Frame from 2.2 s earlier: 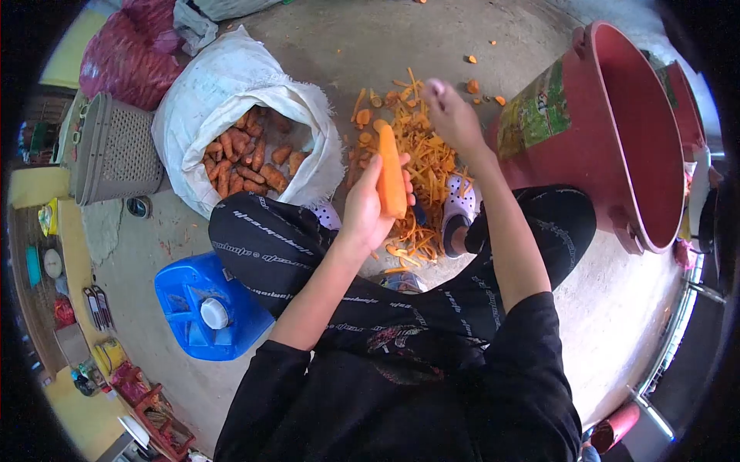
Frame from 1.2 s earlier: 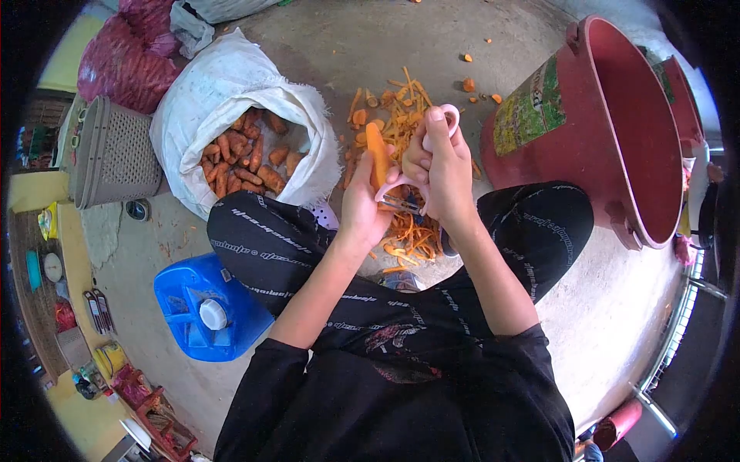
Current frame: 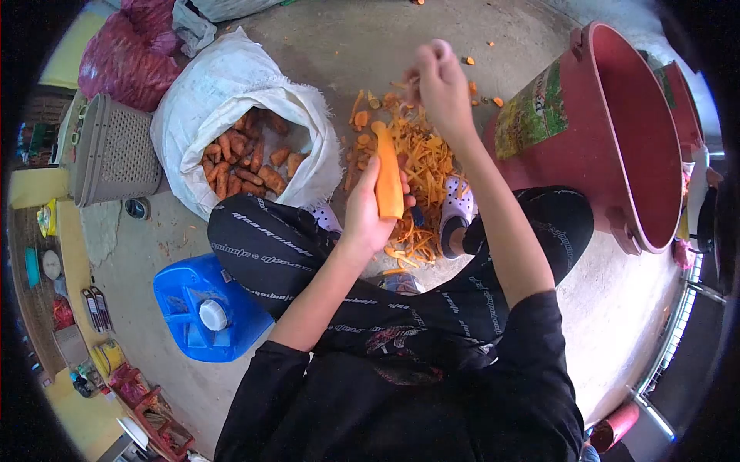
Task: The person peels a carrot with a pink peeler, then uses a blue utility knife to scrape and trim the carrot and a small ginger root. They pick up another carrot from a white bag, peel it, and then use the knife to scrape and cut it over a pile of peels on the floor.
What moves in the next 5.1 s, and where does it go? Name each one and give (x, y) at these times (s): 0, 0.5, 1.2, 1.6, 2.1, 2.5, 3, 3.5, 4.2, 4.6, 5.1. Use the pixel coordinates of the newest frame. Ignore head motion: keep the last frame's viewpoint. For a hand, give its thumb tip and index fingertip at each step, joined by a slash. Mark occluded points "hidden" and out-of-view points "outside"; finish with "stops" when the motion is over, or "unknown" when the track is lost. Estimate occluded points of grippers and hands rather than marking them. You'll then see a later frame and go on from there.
peeled carrot: (387, 172) (382, 165) (408, 184) (393, 174) (392, 167) (389, 168) (397, 178) (390, 172) (392, 167) (401, 182) (388, 168)
pink peeler: (430, 72) (418, 168) (421, 94) (451, 84) (420, 173) (410, 171) (411, 100) (441, 126) (415, 166) (429, 93) (424, 150)
left hand: (372, 157)/(399, 158) (364, 156)/(396, 153) (391, 169)/(417, 177) (378, 158)/(405, 153) (378, 160)/(385, 179) (378, 164)/(396, 152) (379, 162)/(401, 156) (372, 158)/(397, 157) (377, 157)/(394, 162) (384, 163)/(409, 163) (373, 152)/(390, 148)
right hand: (425, 47)/(423, 62) (445, 111)/(425, 136) (424, 52)/(418, 72) (444, 57)/(440, 72) (431, 118)/(418, 141) (418, 115)/(411, 135) (418, 61)/(410, 74) (465, 72)/(444, 94) (426, 109)/(415, 130) (435, 54)/(428, 71) (440, 89)/(426, 116)

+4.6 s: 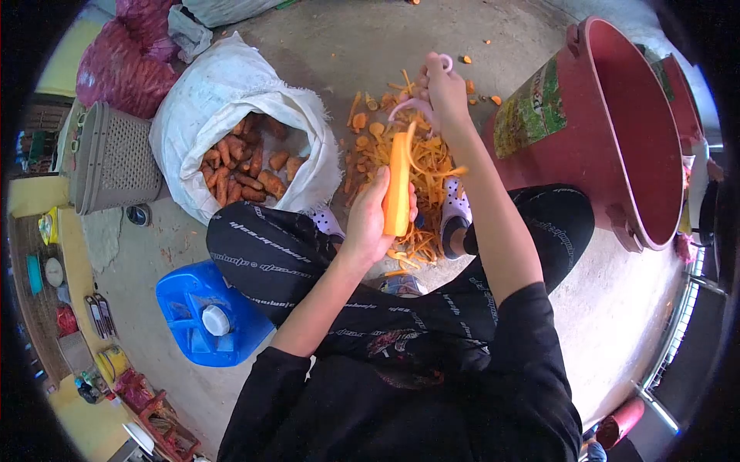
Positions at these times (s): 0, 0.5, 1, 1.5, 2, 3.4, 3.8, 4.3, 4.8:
peeled carrot: (398, 186) (385, 172) (384, 174) (388, 177) (385, 169) (383, 166) (398, 179) (386, 169) (402, 184)
pink peeler: (424, 95) (419, 154) (407, 146) (435, 73) (412, 168) (407, 158) (429, 66) (416, 170) (434, 86)
left hand: (381, 167)/(406, 166) (368, 156)/(386, 152) (368, 162)/(386, 161) (373, 160)/(397, 155) (370, 159)/(384, 163) (371, 161)/(386, 155) (377, 163)/(404, 159) (375, 165)/(389, 158) (383, 168)/(414, 167)
right hand: (430, 55)/(423, 72) (433, 91)/(420, 119) (414, 89)/(403, 113) (426, 44)/(425, 60) (416, 109)/(408, 134) (411, 96)/(404, 120) (431, 28)/(427, 50) (428, 110)/(415, 138) (439, 47)/(433, 64)

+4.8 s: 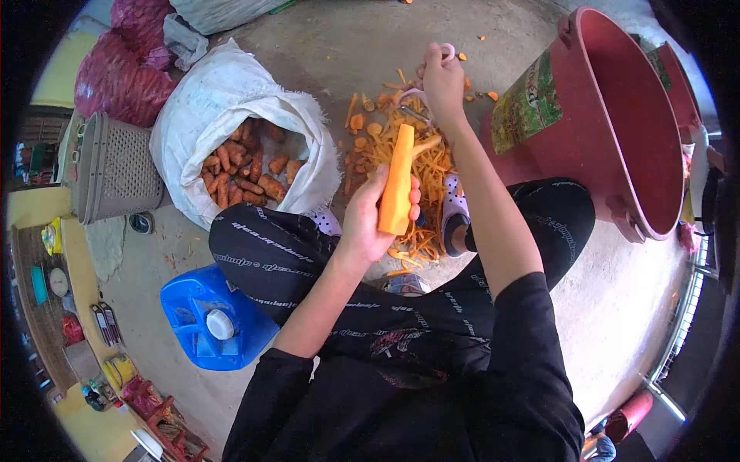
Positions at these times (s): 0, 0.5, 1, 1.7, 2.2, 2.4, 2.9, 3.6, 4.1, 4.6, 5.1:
peeled carrot: (398, 181) (387, 179) (383, 173) (364, 167) (358, 171) (359, 172) (358, 181) (347, 186) (352, 184) (403, 173) (499, 92)
pink peeler: (427, 83) (413, 131) (419, 138) (400, 193) (401, 204) (401, 204) (397, 195) (395, 204) (398, 200) (398, 226) (450, 169)
left hand: (379, 166)/(409, 165) (371, 164)/(393, 158) (372, 161)/(393, 160) (350, 148)/(365, 157) (337, 147)/(358, 154) (337, 147)/(358, 155) (318, 141)/(338, 156) (300, 146)/(318, 159) (307, 149)/(325, 160) (360, 150)/(388, 143) (301, 135)/(319, 129)
right hand: (430, 45)/(425, 62) (384, 143)/(415, 118) (399, 116)/(404, 131) (374, 184)/(383, 179) (400, 164)/(386, 180) (391, 169)/(387, 184) (369, 207)/(393, 194) (370, 221)/(371, 195) (369, 214)/(378, 178) (413, 172)/(398, 183) (495, 115)/(463, 106)

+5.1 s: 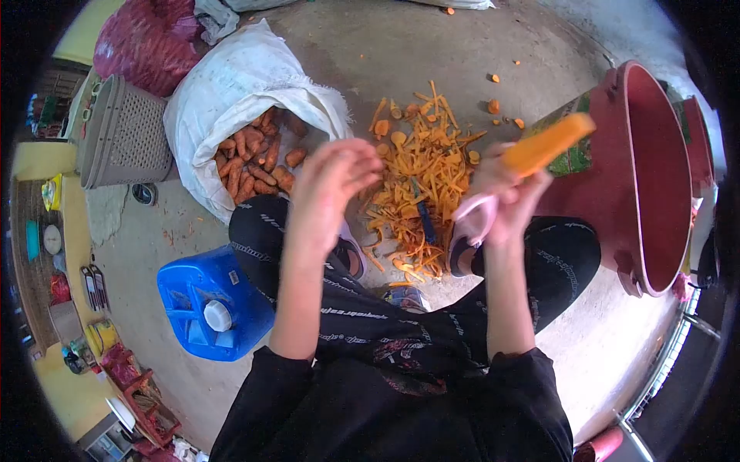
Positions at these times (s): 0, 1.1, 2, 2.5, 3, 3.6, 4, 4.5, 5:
pink peeler: (482, 206) (415, 153) stops
blue-handled knife: (423, 214) (423, 214) (426, 160) (444, 160) (412, 173) (404, 179) (393, 181) (439, 176) (454, 159)
thick carrot with brownish skin: hidden hidden (315, 84) (371, 178) (386, 174) (383, 177) (377, 176) (365, 165) (414, 172)
left hand: (345, 150)/(362, 145) (302, 121)/(288, 117) (339, 78)/(325, 74) (364, 150)/(366, 154) (376, 143)/(391, 145) (370, 152)/(383, 151) (360, 150)/(377, 154) (346, 139)/(360, 140) (424, 182)/(419, 161)
right hand: (539, 165)/(510, 150) (426, 164)/(431, 170) (422, 150)/(428, 154) (435, 171)/(441, 185) (379, 199)/(425, 186) (376, 195)/(417, 192) (377, 189)/(408, 191) (428, 189)/(454, 183) (425, 178)/(460, 181)

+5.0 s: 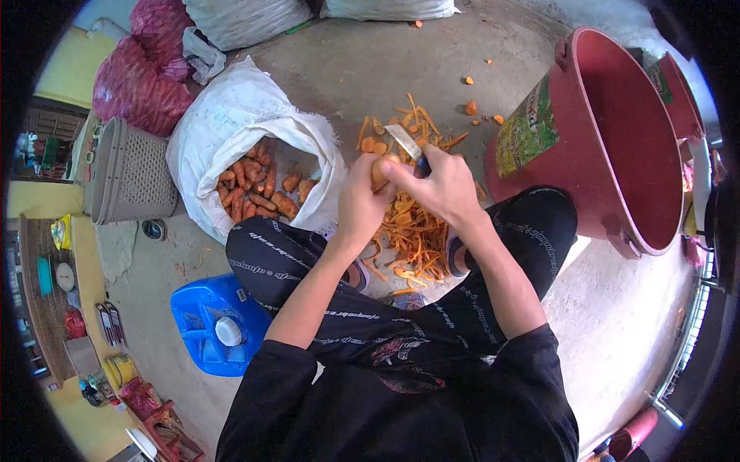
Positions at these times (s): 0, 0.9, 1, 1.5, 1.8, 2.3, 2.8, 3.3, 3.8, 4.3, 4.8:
pink peeler: (400, 166) (400, 166) (400, 166) (400, 166) (400, 166) (400, 172) (427, 127) (419, 177) (404, 190) (415, 165) (397, 137)
blue-handled knife: (416, 155) (442, 126) (446, 126) (419, 195) (422, 217) stops
thick carrot with brownish skin: (382, 172) (378, 173) (377, 171) (367, 179) (367, 153) (367, 150) (370, 177) (375, 194) (386, 197) (391, 204) (390, 203)
left hand: (393, 180)/(384, 162) (391, 174)/(376, 164) (391, 169)/(374, 161) (358, 162)/(365, 164) (356, 141)/(378, 137) (356, 137)/(370, 138) (358, 163)/(375, 162) (364, 178)/(380, 176) (377, 183)/(389, 181) (377, 181)/(394, 178) (373, 182)/(393, 187)
right hand: (384, 172)/(425, 174) (443, 125)/(440, 147) (439, 139)/(453, 145) (421, 206)/(426, 197) (410, 180)/(415, 174) (407, 180)/(413, 176) (433, 101)/(438, 105) (442, 133)/(434, 142) (415, 140)/(415, 151) (423, 119)/(422, 130) (399, 98)/(402, 111)

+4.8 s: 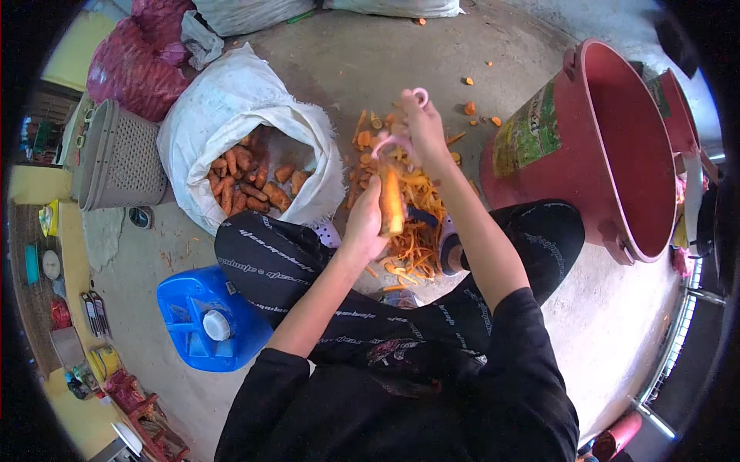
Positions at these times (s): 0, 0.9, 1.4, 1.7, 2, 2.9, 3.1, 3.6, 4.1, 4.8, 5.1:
pink peeler: (402, 132) (417, 179) (408, 174) (399, 156) (410, 107) (409, 181) (408, 177) (427, 122) (410, 157) (414, 179) (407, 177)
thick carrot with brownish skin: (391, 199) (385, 180) (384, 181) (378, 177) (396, 195) (384, 181) (388, 183) (403, 190) (384, 180) (377, 180) (376, 176)
left hand: (375, 177)/(395, 182) (370, 170)/(395, 170) (377, 174)/(391, 174) (373, 172)/(390, 170) (379, 176)/(406, 177) (371, 167)/(381, 180) (373, 171)/(388, 177) (385, 177)/(404, 177) (372, 166)/(390, 166) (364, 165)/(385, 165) (360, 164)/(384, 160)
right hand: (408, 93)/(409, 105) (455, 117)/(428, 148) (430, 113)/(416, 140) (407, 98)/(394, 123) (424, 69)/(413, 88) (428, 124)/(418, 148) (424, 124)/(417, 145) (435, 86)/(427, 101) (394, 159)/(411, 153) (446, 117)/(423, 146) (442, 118)/(422, 147)

